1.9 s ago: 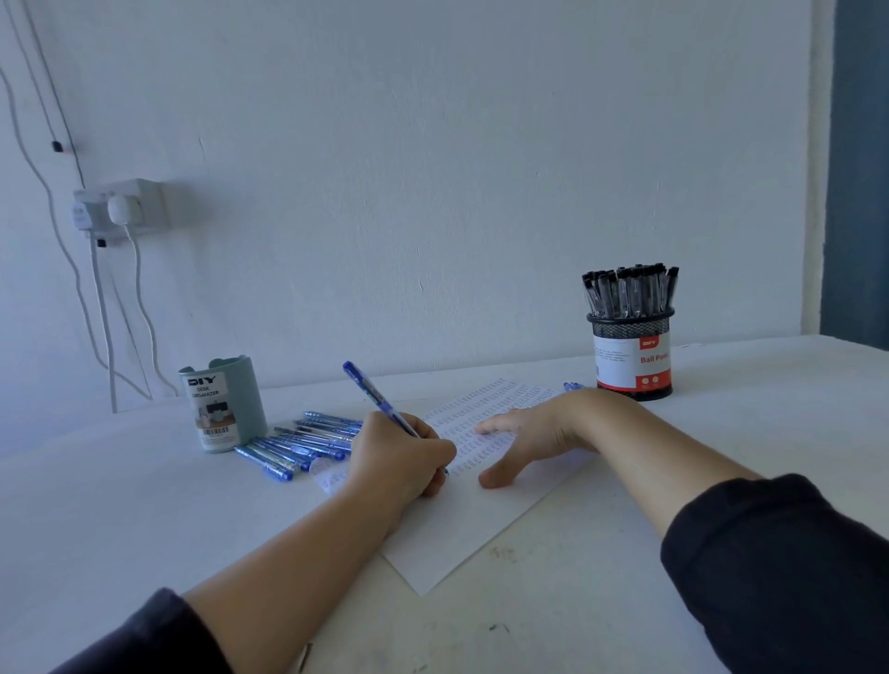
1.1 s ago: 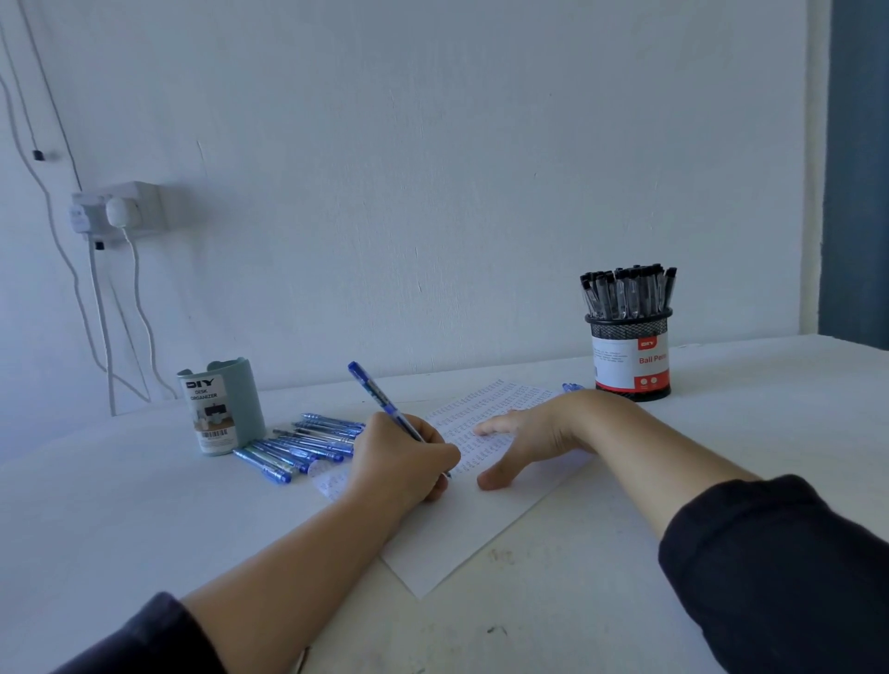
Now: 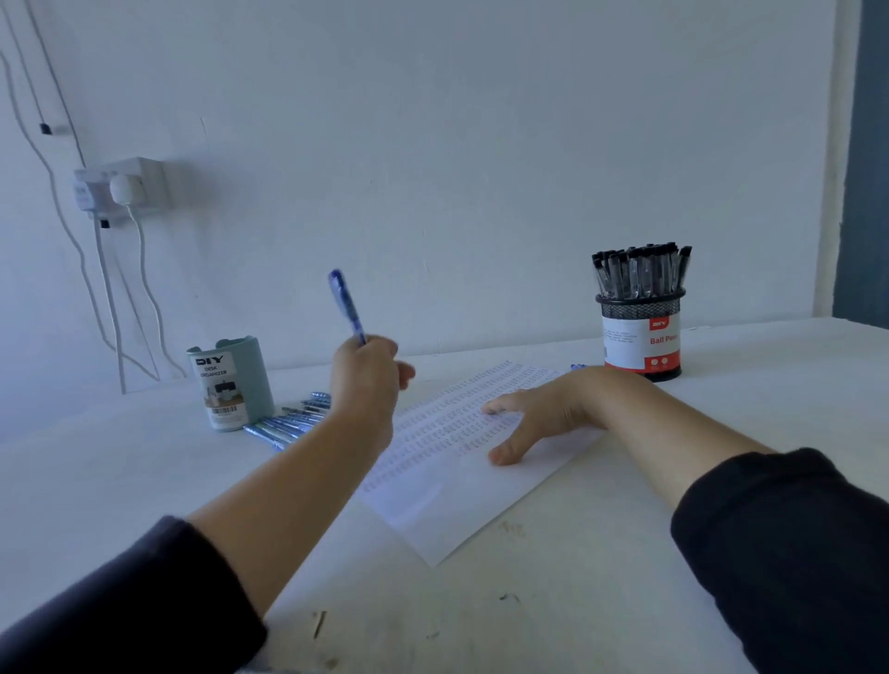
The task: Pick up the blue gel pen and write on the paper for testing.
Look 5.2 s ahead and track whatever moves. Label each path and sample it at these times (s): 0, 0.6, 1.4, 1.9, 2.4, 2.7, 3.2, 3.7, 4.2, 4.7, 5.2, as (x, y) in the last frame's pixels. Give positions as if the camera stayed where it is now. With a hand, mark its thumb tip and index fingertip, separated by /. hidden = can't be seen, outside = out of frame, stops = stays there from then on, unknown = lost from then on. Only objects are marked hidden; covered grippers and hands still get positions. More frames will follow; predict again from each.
blue gel pen: (354, 322) (404, 363) (447, 353) (545, 352) (571, 381) (577, 384) (589, 391) stops
blue gel pen: hidden hidden hidden hidden hidden hidden (351, 406) (329, 370) (331, 370) (398, 370) (365, 367)
sheet of paper with writing: (464, 452) (464, 452) (464, 452) (464, 452) (464, 452) (464, 452) (462, 449) (453, 441) stops
left hand: (379, 354)/(399, 347) (418, 347)/(430, 339) (453, 365)/(483, 347) (320, 404)/(342, 404) (336, 421)/(360, 422) (340, 422)/(364, 416) (350, 400)/(356, 395) (405, 364)/(363, 381) (395, 364)/(369, 389) (414, 328)/(412, 376) (421, 370)/(404, 374)
right hand: (485, 456)/(482, 406) (482, 460)/(476, 408) (469, 335)/(465, 346) (522, 338)/(533, 345) (577, 383)/(601, 376) (492, 419)/(499, 381) (476, 441)/(484, 402) (469, 432)/(484, 398) (464, 427)/(484, 393) (447, 472)/(462, 401) (447, 469)/(462, 408)

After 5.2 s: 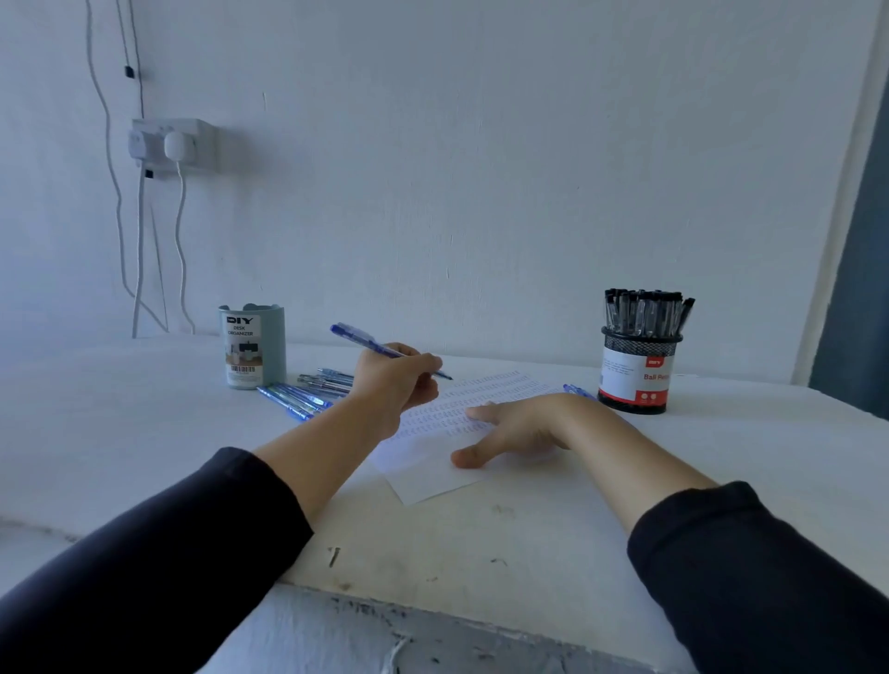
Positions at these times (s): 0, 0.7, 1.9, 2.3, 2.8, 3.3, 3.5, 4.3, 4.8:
blue gel pen: (389, 352) (414, 372) (424, 376) (425, 375) (429, 376) (434, 376) (436, 375) (400, 360) (394, 360)
left hand: (437, 364)/(423, 364) (442, 411)/(438, 404) (440, 417)/(438, 411) (437, 417)/(435, 410) (439, 416)/(436, 410) (441, 418)/(439, 413) (442, 419)/(441, 412) (413, 374)/(416, 379) (382, 337)/(386, 342)

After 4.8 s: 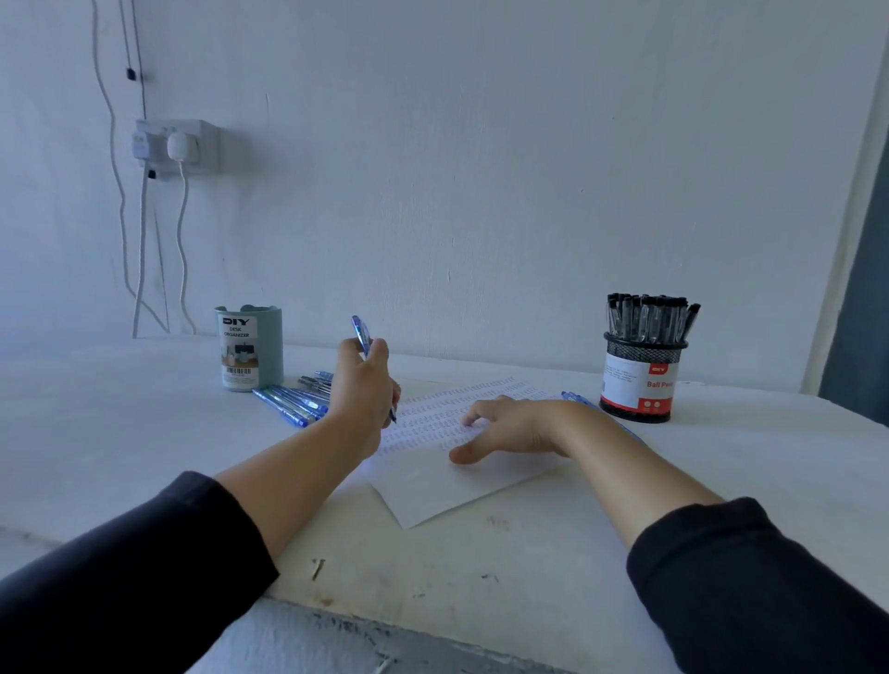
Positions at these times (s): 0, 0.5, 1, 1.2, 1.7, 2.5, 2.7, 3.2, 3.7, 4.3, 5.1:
blue gel pen: (374, 366) (383, 377) (384, 374) (398, 377) (490, 388) (634, 444) stops
blue gel pen: hidden hidden hidden hidden hidden hidden (357, 409) (358, 357) (351, 366) (390, 375) (392, 382)
left hand: (378, 340)/(382, 345) (394, 357)/(398, 359) (398, 356)/(399, 363) (410, 363)/(408, 365) (416, 370)/(403, 359) (338, 406)/(362, 405) (344, 398)/(367, 400) (419, 366)/(404, 359) (415, 390)/(379, 397) (412, 350)/(416, 356) (435, 415)/(433, 410)
right hand: (445, 452)/(457, 423) (552, 424)/(543, 421) (589, 403)/(582, 398) (499, 377)/(508, 397) (508, 391)/(507, 398) (526, 404)/(530, 394) (498, 407)/(505, 398) (493, 418)/(502, 413) (467, 432)/(495, 410) (461, 437)/(486, 403) (448, 452)/(462, 411)

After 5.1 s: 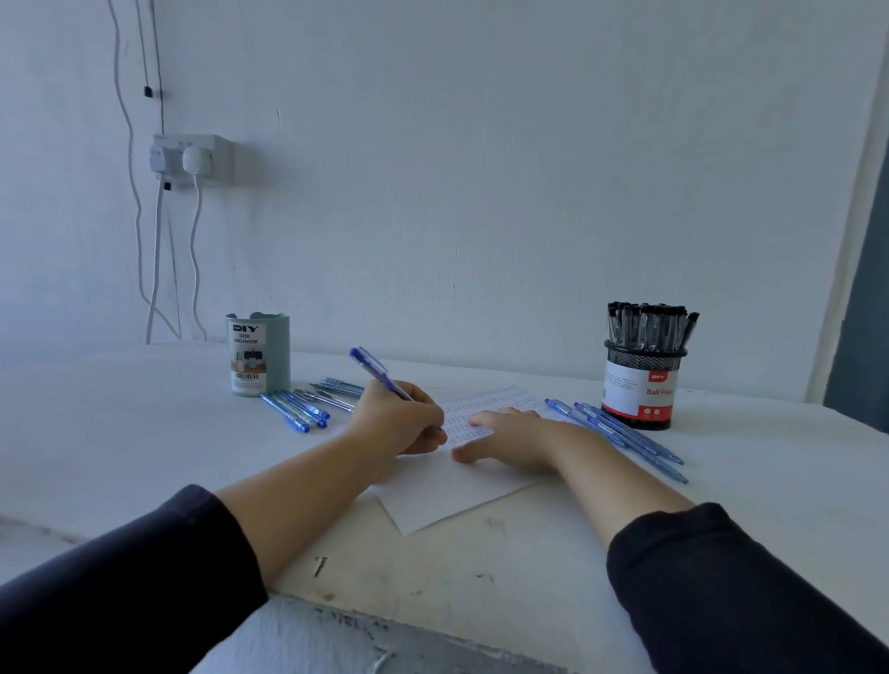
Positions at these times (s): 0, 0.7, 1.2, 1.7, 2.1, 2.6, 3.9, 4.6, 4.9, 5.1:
blue gel pen: (394, 388) (396, 389) (399, 388) (400, 388) (401, 388) (403, 388) (407, 388) (392, 339) (397, 350) (400, 352)
left hand: (437, 421)/(435, 415) (428, 431)/(429, 424) (431, 431)/(430, 427) (432, 433)/(430, 428) (432, 433)/(432, 428) (435, 434)/(434, 432) (437, 436)/(436, 433) (396, 307)/(397, 315) (402, 335)/(410, 335) (406, 342)/(412, 339)
right hand: (449, 457)/(464, 416) (447, 456)/(464, 415) (449, 453)/(466, 414) (449, 453)/(466, 413) (450, 452)/(465, 413) (450, 453)/(465, 413) (449, 453)/(465, 415) (475, 419)/(487, 446) stops

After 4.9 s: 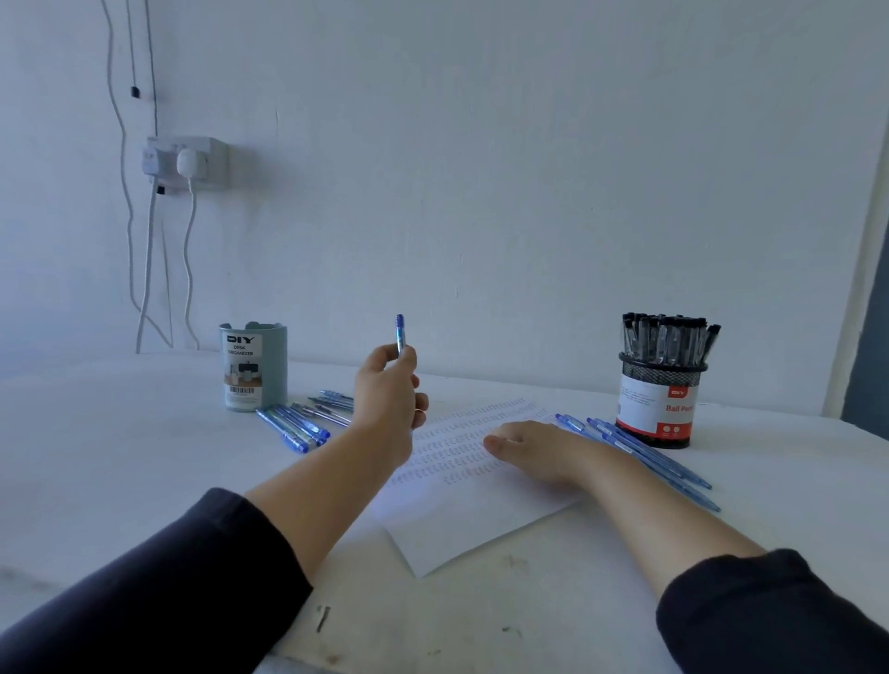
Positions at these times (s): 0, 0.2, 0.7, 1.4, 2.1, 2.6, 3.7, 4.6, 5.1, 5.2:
blue gel pen: (403, 364) (406, 366) (428, 380) (611, 411) hidden hidden hidden hidden hidden hidden
clear pen with dark ink: (325, 416) (325, 416) (325, 416) (341, 422) (358, 428) (344, 435) (366, 353) (433, 382) (425, 372) (423, 371)
clear pen cap: hidden hidden hidden (375, 436) (374, 433) (360, 439) (387, 400) (471, 412) (462, 402) (461, 401)
left hand: (408, 349)/(417, 348) (413, 355)/(419, 352) (420, 357)/(429, 355) (367, 391)/(359, 368) (336, 414)/(368, 418) (332, 414)/(364, 413) (349, 326)/(351, 324) (445, 381)/(437, 374) (430, 359)/(428, 363) (429, 358)/(426, 362)
right hand: (481, 438)/(502, 463) (481, 438)/(501, 461) (478, 405)/(479, 404) (641, 417)/(638, 405) (596, 420)/(601, 409) (531, 441)/(531, 430) (525, 428)/(522, 444) (466, 422)/(466, 439) (460, 408)/(463, 434) (459, 405)/(463, 430)

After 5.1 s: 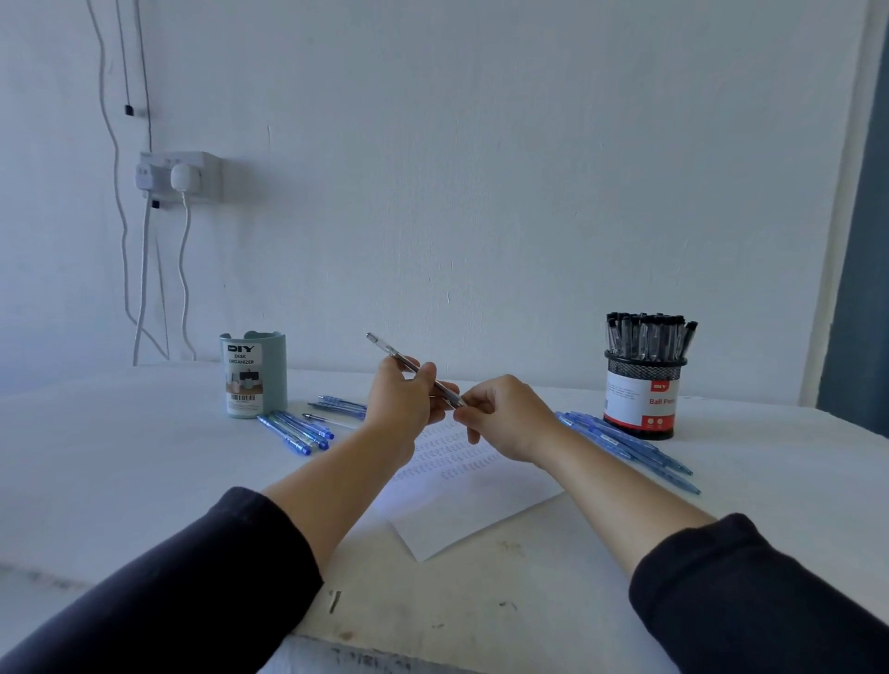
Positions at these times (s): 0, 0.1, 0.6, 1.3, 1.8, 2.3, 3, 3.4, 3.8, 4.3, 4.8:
clear pen with dark ink: (421, 374) (419, 373) (353, 362) (415, 385) (423, 391) (427, 393) (359, 358) (380, 404) (392, 412) stops
clear pen cap: (457, 402) (456, 401) (473, 397) (491, 395) (479, 399) (475, 406) (318, 345) (333, 362) (350, 357) (358, 355) (360, 354)
left hand: (425, 362)/(424, 365) (424, 361)/(421, 365) (360, 354)/(357, 353) (402, 374)/(424, 371) (425, 384)/(434, 371) (410, 420)/(422, 415) (383, 340)/(397, 368) (426, 437)/(423, 430) (429, 457)/(432, 450) stops
right hand: (455, 407)/(459, 431) (454, 405)/(459, 428) (482, 396)/(473, 402) (491, 396)/(486, 391) (476, 404)/(468, 398) (477, 412)/(472, 408) (454, 475)/(456, 419) (454, 482)/(455, 434) stops

